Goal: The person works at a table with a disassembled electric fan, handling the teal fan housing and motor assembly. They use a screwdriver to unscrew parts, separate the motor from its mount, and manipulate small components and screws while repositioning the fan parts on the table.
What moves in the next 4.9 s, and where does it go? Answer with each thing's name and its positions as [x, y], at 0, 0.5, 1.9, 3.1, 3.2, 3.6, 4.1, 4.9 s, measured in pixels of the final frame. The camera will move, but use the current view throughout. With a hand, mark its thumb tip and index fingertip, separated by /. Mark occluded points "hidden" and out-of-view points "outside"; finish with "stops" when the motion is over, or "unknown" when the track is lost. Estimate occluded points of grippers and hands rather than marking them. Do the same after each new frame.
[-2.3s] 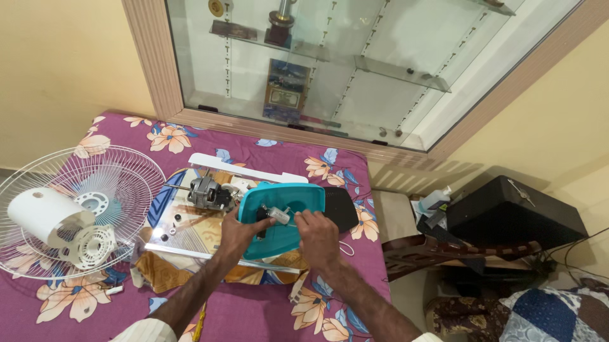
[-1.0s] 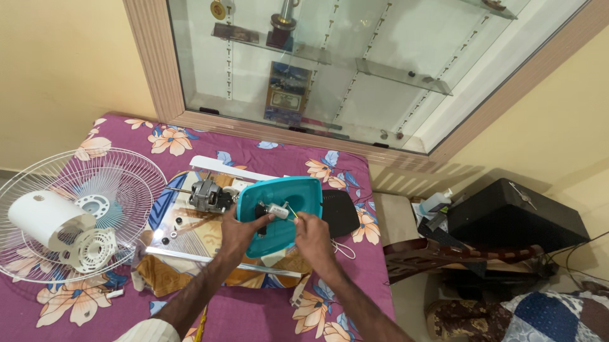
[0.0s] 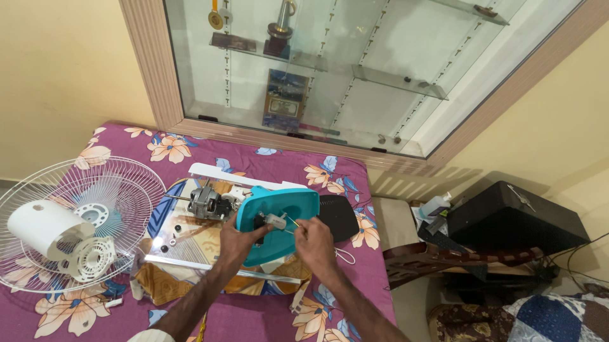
yellow-handled screwdriver: [298, 226] [295, 227] [295, 227] [301, 211] [295, 207] [290, 211] [293, 211] [284, 222]
right hand: [300, 227]/[297, 220] [294, 230]/[296, 223] [294, 228]/[296, 223] [286, 213]/[293, 216] [280, 208]/[286, 215] [283, 208]/[286, 213] [285, 213]/[290, 224] [284, 227]/[287, 216]

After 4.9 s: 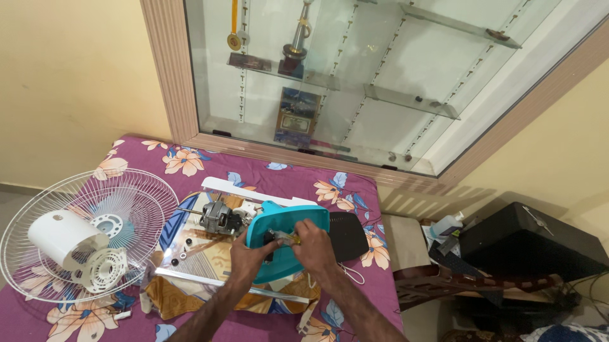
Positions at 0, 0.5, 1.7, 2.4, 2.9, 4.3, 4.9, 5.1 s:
yellow-handled screwdriver: [294, 238] [302, 230] [314, 234] [313, 239] [306, 250] [238, 276] [240, 280] [242, 281]
left hand: [281, 243]/[270, 233] [281, 243]/[270, 232] [284, 247]/[273, 236] [276, 252]/[257, 232] [265, 266]/[240, 247] [180, 260]/[176, 258] [182, 254]/[181, 253] [174, 255]/[176, 253]
right hand: [293, 243]/[297, 232] [294, 229]/[299, 235] [299, 239]/[302, 240] [296, 244]/[295, 243] [284, 255]/[285, 253] [219, 289]/[220, 286] [221, 291]/[221, 287] [223, 291]/[224, 288]

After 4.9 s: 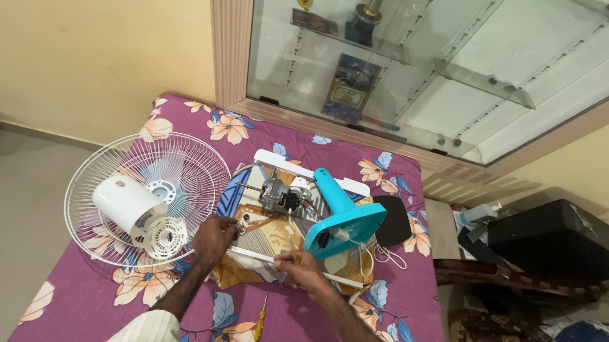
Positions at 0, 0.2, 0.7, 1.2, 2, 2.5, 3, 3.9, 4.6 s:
teal fan base housing: [344, 222] [344, 222] [344, 222] [344, 222] [356, 228] [357, 228] [357, 227] [375, 226] [395, 230]
yellow-handled screwdriver: [296, 257] [298, 259] [308, 264] [334, 264] [361, 248] [360, 246] [359, 246] [389, 242] [426, 244]
left hand: [238, 225]/[235, 223] [230, 225]/[230, 222] [227, 229]/[225, 223] [251, 231]/[248, 222] [334, 244]/[331, 231] [337, 242]/[331, 229] [337, 243]/[331, 232] [356, 261]/[352, 241] [392, 298]/[391, 256]
right hand: [279, 266]/[277, 261] [281, 267]/[279, 263] [291, 272]/[290, 270] [316, 269]/[316, 268] [354, 246]/[351, 245] [360, 245]/[357, 249] [358, 243]/[354, 247] [363, 239]/[377, 240] [402, 248]/[422, 246]

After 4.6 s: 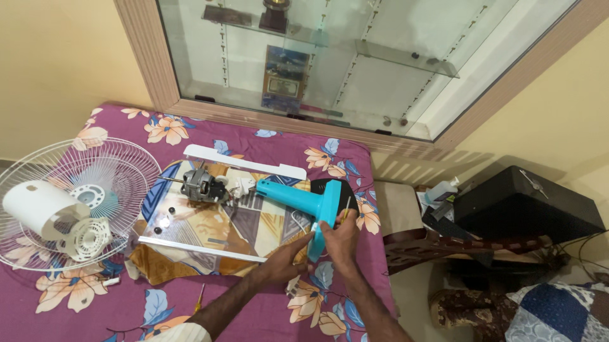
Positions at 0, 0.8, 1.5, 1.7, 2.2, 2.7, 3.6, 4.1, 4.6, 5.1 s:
metal fan motor assembly: [202, 186] [202, 186] [202, 186] [202, 186] [186, 184] [191, 215] [206, 231] [191, 238] [188, 239] [184, 232]
yellow-handled screwdriver: [344, 215] [346, 229] [308, 221] [283, 229] [253, 239] [246, 239] [247, 235] [234, 236] [228, 233] [250, 230]
left hand: [311, 271]/[312, 231] [268, 264]/[265, 256] [188, 225]/[180, 210] [186, 216]/[174, 187] [194, 209]/[182, 168] [187, 242]/[193, 203] [211, 243]/[196, 239] [193, 249]/[179, 249] [190, 264]/[181, 226] [188, 260]/[175, 224]
right hand: [321, 222]/[340, 217] [327, 229]/[345, 231] [296, 223]/[308, 222] [272, 232]/[282, 225] [241, 242]/[251, 235] [235, 244]/[248, 243] [231, 235]/[239, 241] [208, 250]/[226, 239] [207, 252]/[224, 242] [234, 230]/[243, 232]

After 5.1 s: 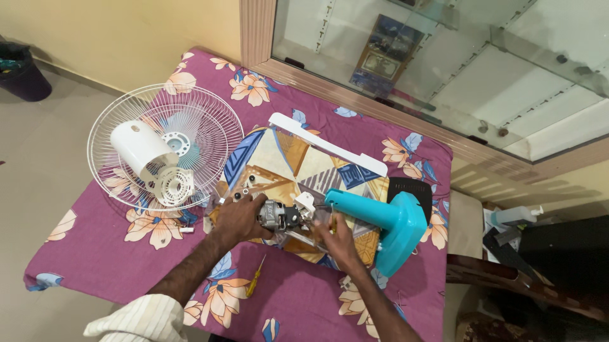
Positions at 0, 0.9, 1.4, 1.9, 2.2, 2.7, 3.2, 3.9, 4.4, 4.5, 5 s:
yellow-handled screwdriver: [333, 225] [325, 214] [324, 210] [328, 211] [323, 204] [323, 203] [325, 202] hidden hidden hidden hidden
right hand: [319, 221]/[325, 224] [315, 217]/[316, 208] [316, 213]/[317, 203] [316, 211]/[316, 205] [314, 204]/[315, 202] [312, 204]/[315, 204] [313, 202]/[316, 205] [308, 205]/[308, 202] [292, 207]/[304, 204] [298, 207]/[312, 210] [304, 207]/[302, 204]

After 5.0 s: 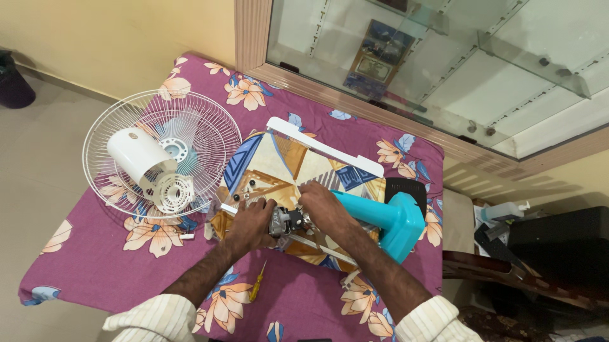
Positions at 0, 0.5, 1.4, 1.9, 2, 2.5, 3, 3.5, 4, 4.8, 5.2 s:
right hand: [306, 208]/[305, 205] [307, 212]/[313, 209] [313, 214]/[314, 209] [310, 200]/[306, 198] [310, 204]/[305, 200] [314, 209]/[308, 206] [299, 210]/[305, 201] [315, 213]/[307, 205] [321, 212]/[314, 204] [301, 215]/[306, 214] [301, 217]/[307, 210]

